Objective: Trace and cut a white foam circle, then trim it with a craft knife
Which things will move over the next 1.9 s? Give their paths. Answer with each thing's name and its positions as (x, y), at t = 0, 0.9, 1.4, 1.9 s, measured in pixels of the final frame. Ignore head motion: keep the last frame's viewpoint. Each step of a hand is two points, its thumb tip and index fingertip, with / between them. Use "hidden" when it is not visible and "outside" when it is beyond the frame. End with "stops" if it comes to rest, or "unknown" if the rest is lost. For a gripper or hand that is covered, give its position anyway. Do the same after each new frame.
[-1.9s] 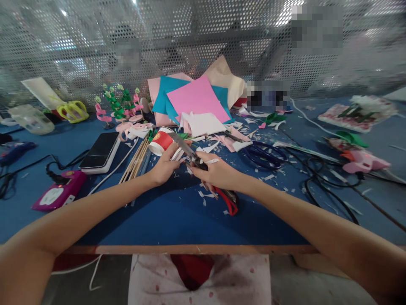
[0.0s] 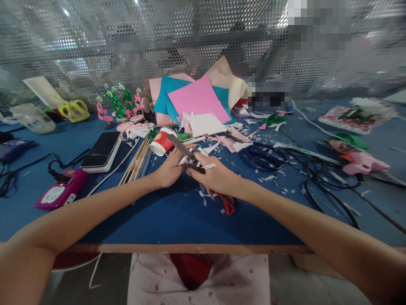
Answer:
white foam circle: (184, 158) (180, 152) (183, 151) (185, 149)
red and black craft knife: (202, 170) (201, 172) (216, 150) (215, 158)
left hand: (184, 168)/(198, 148) (183, 163)/(193, 144) (190, 156)/(189, 148) (192, 159)/(184, 145)
right hand: (188, 170)/(192, 168) (187, 174)/(184, 167) (195, 148)/(205, 144) (195, 148)/(208, 154)

